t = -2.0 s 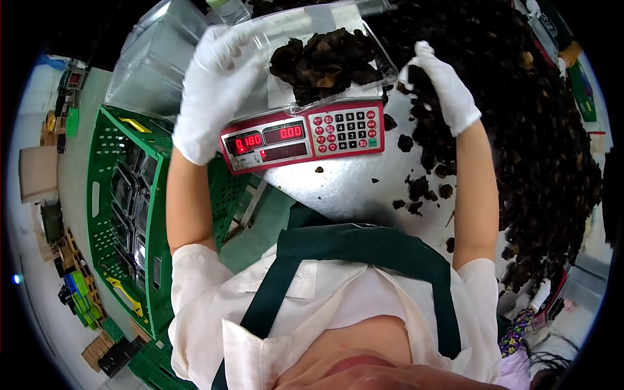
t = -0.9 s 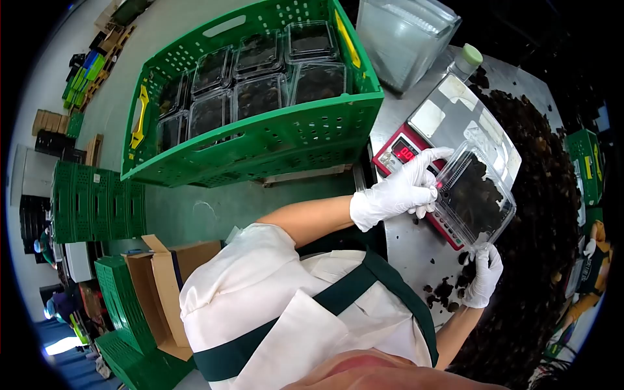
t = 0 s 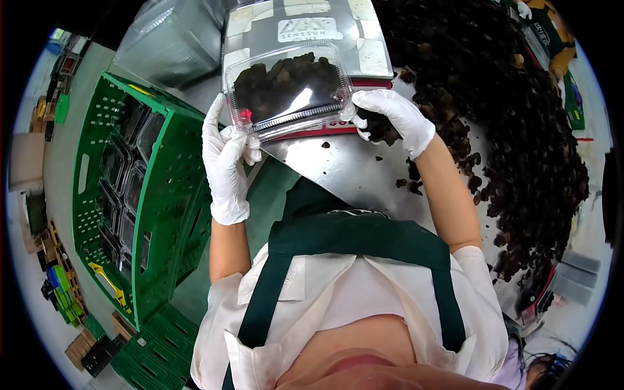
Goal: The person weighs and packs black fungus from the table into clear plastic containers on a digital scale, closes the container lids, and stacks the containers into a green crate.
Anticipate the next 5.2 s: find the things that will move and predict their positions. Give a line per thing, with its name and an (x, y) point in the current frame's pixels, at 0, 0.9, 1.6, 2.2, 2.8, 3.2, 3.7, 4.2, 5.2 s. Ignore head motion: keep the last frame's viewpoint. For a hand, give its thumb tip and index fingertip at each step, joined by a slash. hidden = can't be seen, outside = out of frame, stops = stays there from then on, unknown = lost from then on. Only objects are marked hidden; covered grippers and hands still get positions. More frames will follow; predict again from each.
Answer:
clear plastic clamshell container: (288, 90) (291, 87) (77, 127) hidden hidden hidden hidden hidden hidden
clear plastic clamshell container: hidden hidden hidden hidden outside (315, 26) (328, 35) stops
small handful of black fungus: (378, 127) (374, 135) (344, 106) (456, 164) (456, 111) (399, 78) (321, 48) stops
handful of black fungus: hidden hidden hidden hidden hidden hidden hidden (407, 50) (377, 16)
left hand: (243, 130)/(223, 100) (255, 128)/(230, 101) (74, 183)/(60, 172) (147, 28)/(148, 15) (232, 10)/outside (338, 81)/(351, 69) (349, 84)/(368, 53) (334, 91)/(364, 68) (314, 48)/(268, 4)
right hand: (356, 96)/(349, 115) (352, 107)/(353, 120) (288, 84)/(274, 89) (469, 136)/(450, 137) (473, 82)/(455, 90) (300, 28)/(309, 40) (439, 79)/(452, 61) (408, 56)/(410, 37) outside

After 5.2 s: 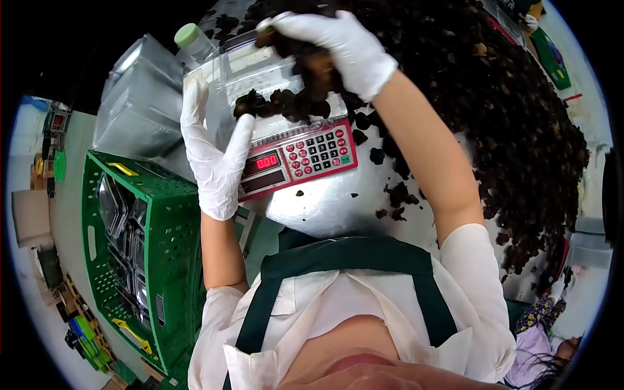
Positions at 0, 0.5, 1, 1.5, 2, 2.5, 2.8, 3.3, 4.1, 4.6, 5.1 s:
handful of black fungus: (307, 60) (292, 95) (292, 95) hidden hidden hidden hidden hidden hidden hidden hidden
few pieces of black fungus: hidden hidden hidden hidden hidden hidden hidden hidden (371, 165) (376, 211) (362, 217)
left hand: (251, 120)/(197, 86) (280, 123)/(246, 77) (277, 118)/(254, 83) (282, 117)/(260, 84) (263, 128)/(228, 89) (206, 176)/(174, 154) (281, 173)/(292, 151) (377, 138)/(392, 125) (377, 156)/(379, 152) (378, 209)/(382, 200) (362, 220)/(365, 208)
right hand: (285, 26)/(270, 30) (290, 67)/(293, 45) (394, 40)/(401, 32) (496, 260)/(498, 256) (418, 150)/(435, 110) (441, 127)/(438, 118) (465, 136)/(464, 132) (496, 201)/(491, 198) (439, 181)/(453, 146) (403, 147)/(399, 132) (385, 139)/(386, 125)

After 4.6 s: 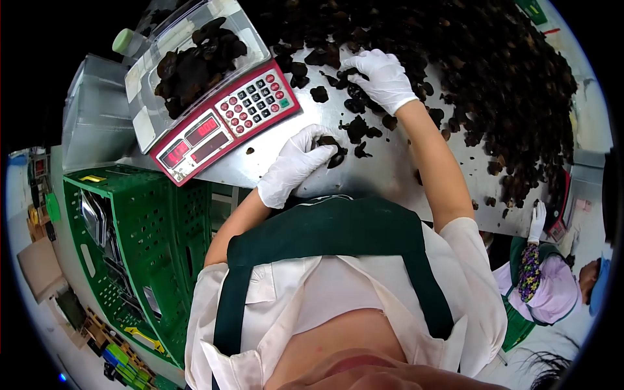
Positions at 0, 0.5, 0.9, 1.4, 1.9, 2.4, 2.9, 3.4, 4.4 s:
clear plastic clamshell container: (198, 62) (198, 62) (198, 62) (198, 62) (205, 61) (211, 59) (226, 75) (234, 81) (84, 261)
few pieces of black fungus: (331, 150) (318, 160) (162, 93) hidden hidden hidden hidden hidden hidden
left hand: (332, 147)/(336, 138) (317, 164)/(320, 150) (182, 108)/(177, 86) (113, 64)/(109, 47) unknown
right hand: (351, 79)/(343, 64) (327, 74)/(324, 60) (348, 44)/(353, 39) (331, 52)/(334, 31) unknown

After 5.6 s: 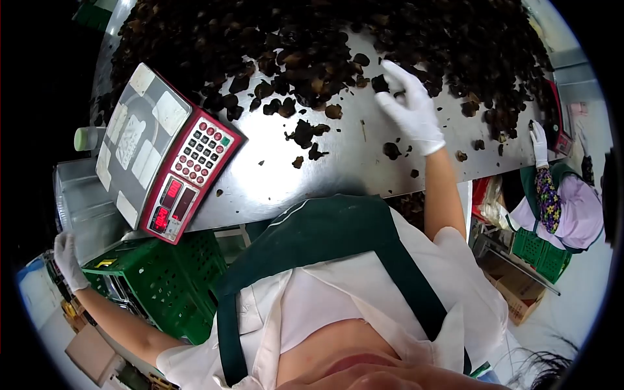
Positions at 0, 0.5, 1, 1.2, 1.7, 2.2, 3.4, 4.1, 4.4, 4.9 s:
handful of black fungus: hidden hidden (316, 30) (303, 34) (168, 83) (144, 151) (149, 136) (149, 136) (149, 136) hidden
handful of black fungus: hidden hidden hidden hidden hidden hidden (288, 93) (278, 47) (164, 77) (130, 145)
left hand: (67, 233)/(67, 232) (164, 168)/(156, 155) (137, 191)/(126, 177) (140, 185)/(131, 172) (141, 182)/(116, 173) (146, 172)/(118, 163) (147, 168)/(127, 155) (144, 181)/(122, 171) (132, 192)/(113, 183) (148, 173)/(111, 170)
right hand: (380, 96)/(383, 66) (283, 76)/(272, 39) (301, 3)/(296, 8) (286, 6)/(270, 12) (130, 86)/(126, 97) (150, 147)/(138, 123) (290, 87)/(285, 78) (262, 35)/(257, 38) (152, 68)/(150, 69) (153, 147)/(104, 138)

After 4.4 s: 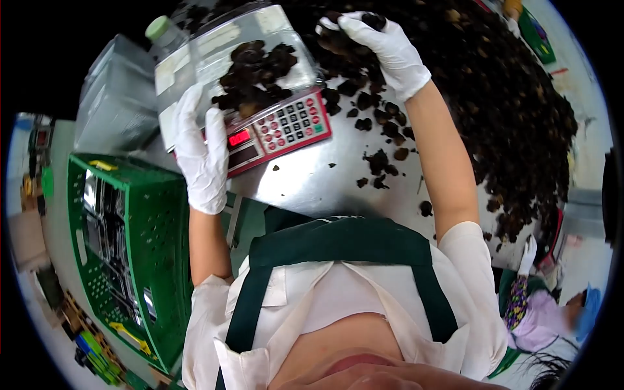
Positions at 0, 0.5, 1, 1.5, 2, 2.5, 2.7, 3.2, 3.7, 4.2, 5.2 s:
handful of black fungus: (349, 44) (254, 67) (258, 71) hidden hidden hidden hidden hidden hidden hidden hidden
left hand: (216, 112)/(199, 88) (243, 106)/(203, 74) (213, 94)/(199, 62) (259, 92)/(270, 76) (253, 64)/(254, 56) (265, 72)/(267, 61) (249, 59)/(251, 56) (405, 104)/(421, 104) (432, 224)/(439, 216) (420, 142)/(426, 136) (396, 107)/(404, 104)
right hand: (343, 27)/(331, 24) (268, 87)/(230, 38) (414, 75)/(415, 59) (442, 119)/(443, 108) (445, 133)/(445, 122) (445, 138)/(445, 127) (448, 141)/(448, 130) (494, 161)/(496, 148) (499, 192)/(502, 178) (435, 129)/(434, 118) (429, 102)/(432, 96)

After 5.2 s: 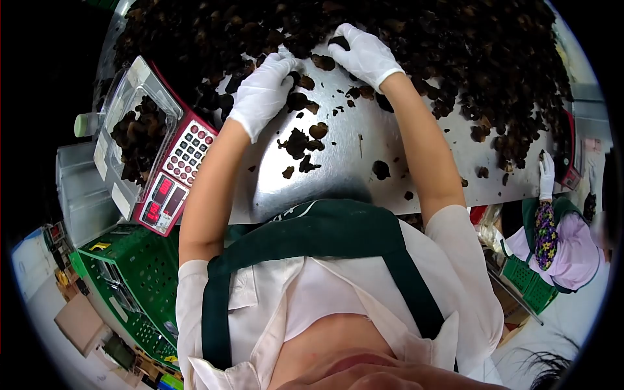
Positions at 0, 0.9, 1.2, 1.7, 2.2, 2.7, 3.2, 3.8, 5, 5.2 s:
clear plastic clamshell container: (138, 136) (138, 136) (138, 136) (138, 136) (138, 136) (138, 136) (138, 136) (151, 122) (159, 131) (171, 156)
piece of black fungus: (339, 44) (307, 75) (310, 83) (122, 132) hidden hidden hidden hidden hidden hidden
left hand: (289, 75)/(298, 66) (245, 98)/(246, 96) (268, 129)/(265, 121) (106, 161)/(108, 146) (70, 199)/(75, 168) (70, 202)/(74, 174) (75, 187)/(77, 164) (85, 141)/(78, 135) (143, 207)/(118, 184) (139, 251)/(114, 219)
right hand: (329, 47)/(337, 36) (294, 89)/(301, 79) (287, 93)/(285, 88) (114, 150)/(124, 124) (96, 122)/(104, 113) (101, 155)/(108, 129) (109, 115)/(122, 107) (122, 133)/(118, 118) (176, 135)/(162, 114) (165, 166)/(153, 139)

